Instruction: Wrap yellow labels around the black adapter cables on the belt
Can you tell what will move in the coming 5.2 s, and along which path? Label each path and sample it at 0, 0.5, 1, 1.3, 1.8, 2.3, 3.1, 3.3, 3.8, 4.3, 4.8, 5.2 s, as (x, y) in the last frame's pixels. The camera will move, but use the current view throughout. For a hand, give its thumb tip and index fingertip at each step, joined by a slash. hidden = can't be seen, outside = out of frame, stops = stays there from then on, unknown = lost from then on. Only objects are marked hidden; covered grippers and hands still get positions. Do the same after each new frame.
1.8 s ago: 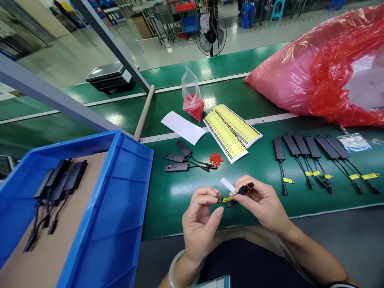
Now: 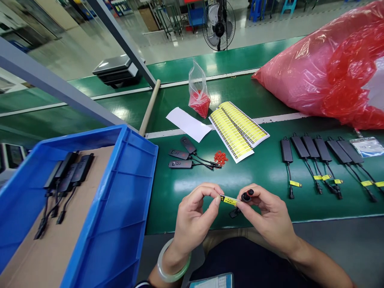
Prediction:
black adapter with cable: (236, 210) (237, 211) (247, 207) (276, 174) (289, 154) stops
black adapter with cable: (182, 164) (182, 164) (182, 164) (182, 164) (182, 164) (182, 164) (182, 164) (182, 164) (179, 166) (218, 211) (229, 229) (229, 225)
yellow label: (229, 201) (230, 202) (240, 207) (275, 160) hidden hidden (302, 188) stops
yellow label: hidden hidden hidden hidden hidden hidden hidden (240, 154) (268, 150) (244, 155) (279, 147) (266, 149)
left hand: (218, 197)/(220, 201) (218, 198)/(220, 202) (239, 205)/(237, 216) (219, 186)/(218, 197) (243, 181)/(243, 180) (254, 178)/(251, 163) (255, 181)/(251, 163) (253, 180)/(250, 164) (198, 171)/(203, 172) (219, 191)/(221, 191) (233, 203)/(234, 205) (227, 199)/(227, 197)
right hand: (237, 202)/(240, 204) (237, 203)/(240, 206) (244, 208)/(243, 199) (288, 157)/(278, 153) (269, 170)/(260, 165) (254, 149)/(254, 143) (250, 151)/(246, 146) (249, 164)/(240, 159) (265, 162)/(264, 165) (235, 184)/(238, 164) (248, 173)/(262, 153) (261, 170)/(256, 163)

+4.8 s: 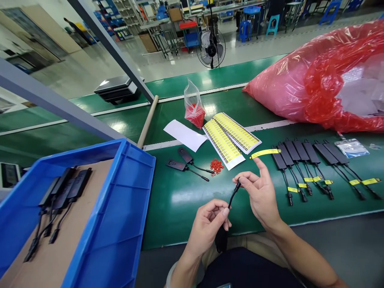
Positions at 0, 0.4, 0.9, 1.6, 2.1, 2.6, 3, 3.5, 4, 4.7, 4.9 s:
black adapter with cable: (223, 232) (223, 228) (225, 228) (222, 210) (223, 209) (224, 210) (223, 209) (222, 210) (226, 210) (267, 157) (267, 157)
yellow label: (265, 152) (254, 154) (220, 194) (219, 203) (220, 204) (220, 201) (220, 202) (219, 202) (221, 204) (272, 192) (284, 190)
left hand: (228, 207)/(229, 210) (221, 204)/(222, 202) (224, 206)/(223, 200) (226, 211)/(230, 207) (208, 206)/(209, 208) (209, 201)/(209, 203) (208, 199)/(210, 204) (209, 199)/(209, 204) (223, 203)/(224, 211) (223, 180)/(224, 181) (241, 180)/(243, 173)
right hand: (240, 177)/(252, 158) (249, 173)/(245, 168) (226, 198)/(237, 204) (225, 199)/(227, 198) (226, 200)/(227, 200) (226, 200)/(228, 202) (225, 201)/(227, 203) (224, 202)/(226, 204) (227, 206)/(229, 200) unknown

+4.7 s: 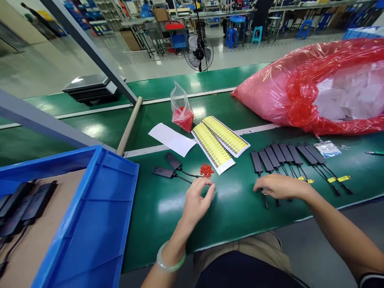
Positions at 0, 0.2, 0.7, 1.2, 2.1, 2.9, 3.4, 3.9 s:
black adapter with cable: (164, 172) (164, 172) (164, 172) (166, 174) (214, 217) (214, 230) (213, 226) (205, 214)
yellow label: (262, 195) (272, 192) stops
yellow label: hidden hidden (222, 162) (228, 158) (241, 149) (206, 202) (208, 201) (206, 208)
left hand: (213, 186)/(215, 187) (231, 184)/(233, 177) (232, 185)/(232, 172) (164, 178)/(172, 172) (220, 217)/(224, 219) (212, 206)/(211, 197) (214, 208)/(214, 201) (212, 211)/(213, 206)

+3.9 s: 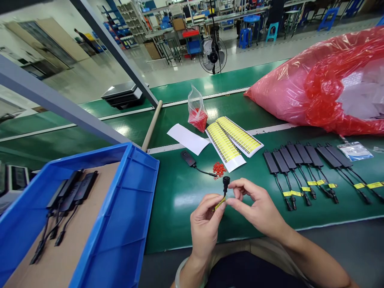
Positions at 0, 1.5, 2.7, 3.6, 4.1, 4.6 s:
black adapter with cable: (221, 205) (225, 217) (224, 212) (252, 180) (268, 160) (268, 160)
yellow label: (220, 202) (222, 203) (224, 203) (247, 170) (277, 196) (277, 196)
left hand: (225, 206)/(226, 201) (211, 201)/(212, 205) (214, 198)/(214, 203) (194, 184)/(195, 195) (244, 183)/(243, 173) (246, 182)/(243, 168)
right hand: (227, 197)/(228, 191) (229, 201)/(231, 203) (231, 202)/(233, 205) (257, 170)/(248, 167) (250, 162)/(246, 162) (237, 163)/(232, 159)

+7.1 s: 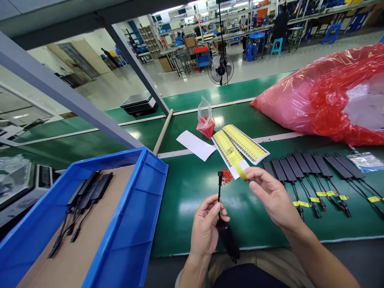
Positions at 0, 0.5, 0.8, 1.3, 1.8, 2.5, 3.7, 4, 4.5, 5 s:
black adapter with cable: (227, 235) (232, 234) (233, 231) (235, 233) (234, 230) (229, 217) (231, 217) (235, 216) (236, 218) (238, 219)
yellow label: (238, 166) (224, 198) (225, 198) (228, 214) (223, 198) (217, 202) (227, 208) (228, 209) (229, 208) (231, 206)
left hand: (221, 204)/(220, 199) (227, 208)/(226, 201) (230, 207)/(228, 199) (229, 205)/(225, 199) (227, 207)/(225, 200) (227, 208)/(226, 201) (232, 214)/(232, 208) (230, 219)/(230, 212) (220, 208)/(221, 211) (222, 204)/(222, 209)
right hand: (248, 181)/(246, 175) (226, 198)/(238, 200) (227, 196)/(239, 197) (228, 223)/(242, 223) (228, 199)/(239, 201) (228, 198)/(231, 184) (234, 203)/(234, 198) (235, 203)/(238, 204) (235, 203)/(237, 205) (237, 205)/(237, 205)

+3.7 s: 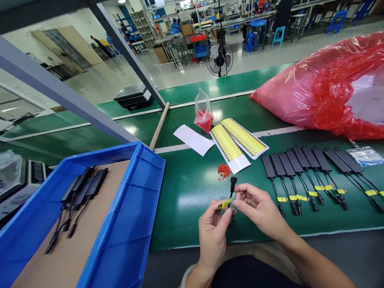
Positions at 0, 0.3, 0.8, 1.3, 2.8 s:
left hand: (231, 210)/(230, 204) (229, 214)/(228, 208) (218, 204)/(220, 207) (220, 200)/(221, 205) (220, 195)/(220, 200)
right hand: (233, 199)/(233, 194) (233, 199)/(236, 200) stops

